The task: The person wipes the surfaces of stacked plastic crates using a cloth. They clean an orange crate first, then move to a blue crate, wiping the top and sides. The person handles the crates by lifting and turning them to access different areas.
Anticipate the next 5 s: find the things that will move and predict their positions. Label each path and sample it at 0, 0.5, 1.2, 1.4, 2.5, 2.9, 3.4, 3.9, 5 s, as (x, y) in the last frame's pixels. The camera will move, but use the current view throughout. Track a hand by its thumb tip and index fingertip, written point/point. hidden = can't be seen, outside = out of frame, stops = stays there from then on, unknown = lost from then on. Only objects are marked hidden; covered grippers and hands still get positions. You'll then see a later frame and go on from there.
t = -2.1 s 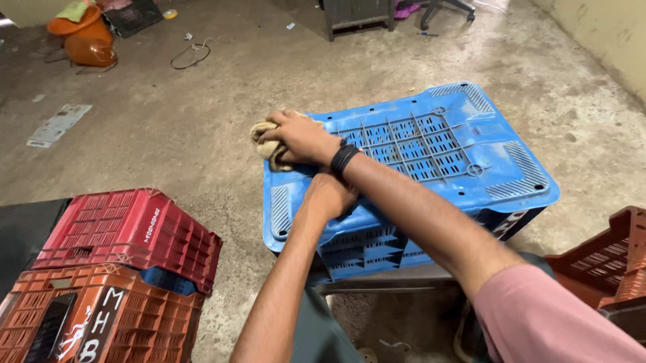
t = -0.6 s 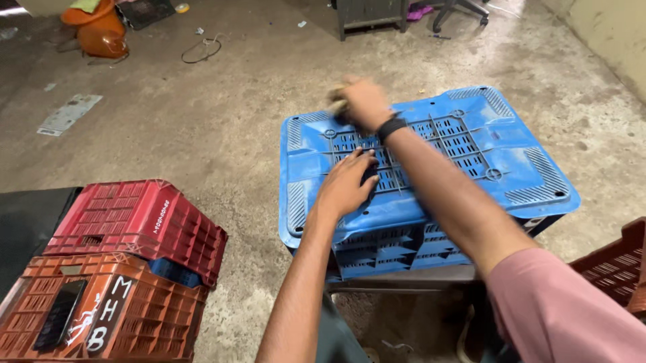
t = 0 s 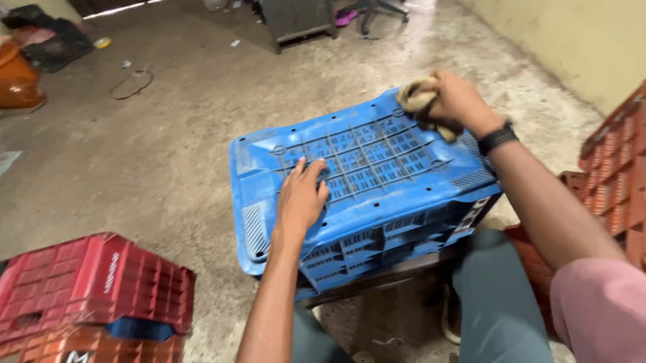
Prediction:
beige cleaning cloth: (426, 105) (456, 127) (319, 218) (403, 174) (266, 227) (249, 178) (263, 242) (237, 175) (279, 165)
left hand: (324, 184)/(324, 167) (320, 189)/(318, 165) (320, 192)/(321, 162) (320, 187)/(319, 163) (219, 159)/(249, 145) (196, 167)/(231, 140) (192, 157)/(242, 140) (165, 184)/(215, 153) (253, 177)/(244, 154)
right hand: (420, 113)/(416, 97) (460, 135)/(454, 118) (336, 232)/(314, 213) (405, 195)/(390, 170) (283, 236)/(259, 226) (258, 186)/(240, 177) (261, 268)/(244, 258) (242, 182)/(226, 173) (292, 176)/(274, 167)

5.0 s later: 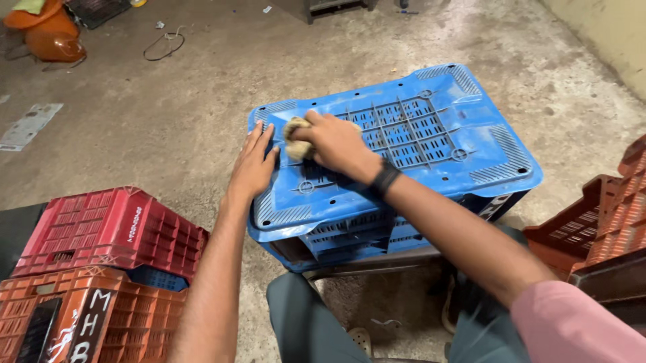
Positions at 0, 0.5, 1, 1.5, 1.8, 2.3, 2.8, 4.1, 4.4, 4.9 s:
beige cleaning cloth: (303, 139) (357, 126) (345, 138) (376, 148) (332, 126) (350, 141) (408, 132) (432, 123) (414, 92) (459, 103)
left hand: (276, 149)/(270, 126) (335, 155)/(325, 128) (329, 159)/(322, 129) (331, 158)/(319, 131) (328, 161)/(315, 136) (320, 141)/(307, 130) (326, 142)/(312, 132) (316, 136)/(302, 123) (320, 140)/(304, 127) (316, 143)/(305, 132)
right hand: (314, 151)/(297, 140) (363, 137)/(350, 121) (353, 148)/(336, 137) (384, 159)/(367, 144) (328, 127)/(316, 115) (348, 153)/(327, 138) (420, 138)/(409, 119) (442, 121)/(431, 101) (428, 80)/(413, 64) (477, 101)/(468, 82)

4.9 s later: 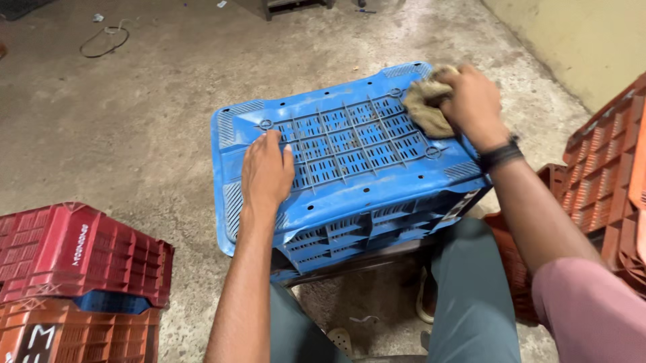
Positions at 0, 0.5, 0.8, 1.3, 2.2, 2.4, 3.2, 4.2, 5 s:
beige cleaning cloth: (429, 103) (443, 140) (393, 113) (404, 158) (457, 188) (454, 182) (376, 141) (389, 108) (228, 124)
left hand: (288, 146)/(276, 135) (289, 150)/(278, 135) (290, 149)/(279, 134) (286, 147)/(277, 133) (283, 134)/(282, 137) (286, 135)/(285, 139) (240, 130)/(265, 125) (219, 138)/(238, 117) (171, 146)/(192, 136)
right hand: (447, 101)/(437, 81) (458, 136)/(444, 115) (397, 91)/(392, 78) (400, 176)/(402, 150) (448, 197)/(455, 179) (447, 191)/(458, 173) (389, 138)/(378, 122) (402, 107)/(395, 88) (222, 135)/(204, 126)

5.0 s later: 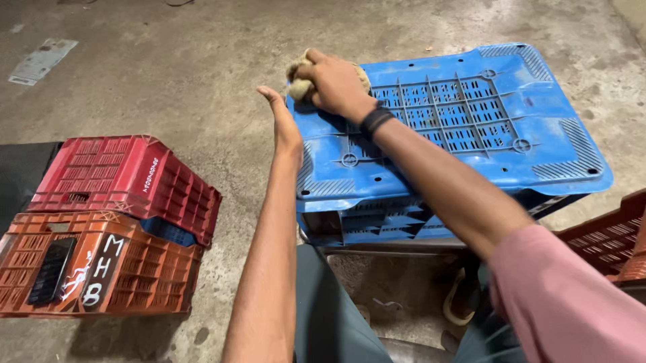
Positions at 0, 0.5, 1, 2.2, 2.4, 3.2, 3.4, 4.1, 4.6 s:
beige cleaning cloth: (315, 81) (339, 174) (321, 77) (430, 92) (388, 82) (551, 141) (553, 128) (545, 91) (492, 130)
left hand: (261, 94)/(274, 90) (250, 97)/(278, 85) (260, 102)/(277, 86) (412, 129)/(394, 94) (397, 125)/(376, 96) (476, 130)/(466, 94) (493, 135)/(480, 101) (488, 129)/(474, 94) (463, 131)/(451, 94)
right hand: (307, 92)/(293, 80) (350, 196)/(319, 186) (317, 84)/(301, 68) (431, 79)/(428, 62) (384, 84)/(372, 68) (576, 146)/(567, 116) (577, 126)/(570, 99) (567, 88)/(564, 67) (507, 125)/(498, 103)

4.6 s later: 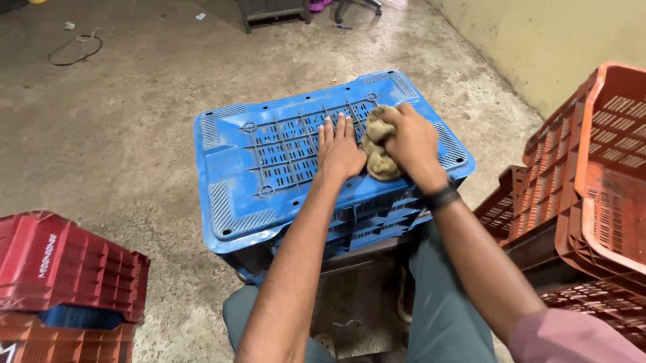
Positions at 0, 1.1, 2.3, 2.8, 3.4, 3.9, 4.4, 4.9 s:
beige cleaning cloth: (382, 142) (288, 113) (502, 163) (472, 162) (447, 93) (455, 66) (211, 131) (205, 192)
left hand: (363, 146)/(346, 116) (295, 137)/(287, 118) (203, 279)/(185, 274) (213, 242)/(200, 238) (154, 162)/(185, 179) (145, 145)/(174, 169) (94, 118)/(152, 90) (111, 114)/(169, 90)
right hand: (392, 136)/(381, 119) (295, 112)/(284, 97) (508, 169)/(540, 153) (485, 150)/(471, 150) (455, 82)/(448, 90) (447, 48)/(451, 41) (196, 124)/(169, 96) (220, 201)/(203, 196)

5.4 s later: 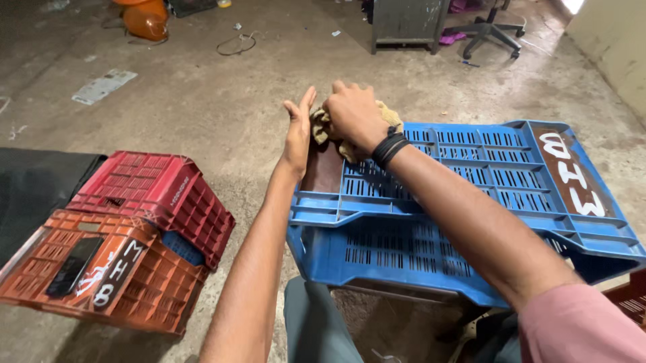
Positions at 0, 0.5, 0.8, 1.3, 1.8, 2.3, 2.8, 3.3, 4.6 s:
beige cleaning cloth: (348, 127) (341, 159) (339, 154) (354, 143) (348, 164) (346, 148) (344, 178) (386, 151) (376, 144)
left hand: (284, 104)/(312, 87) (257, 110)/(305, 91) (261, 107)/(308, 94) (278, 106)/(312, 99) (278, 107)/(313, 100) (279, 104)/(315, 99) (291, 107)/(319, 103) (310, 106)/(325, 106) (344, 129)/(338, 114)
right hand: (333, 124)/(328, 113) (330, 186)/(322, 176) (332, 168)/(325, 162) (334, 144)/(331, 141) (334, 194)/(334, 188) (325, 164)/(320, 147) (332, 203)/(332, 196) (412, 183)/(393, 131) (390, 158)/(376, 141)

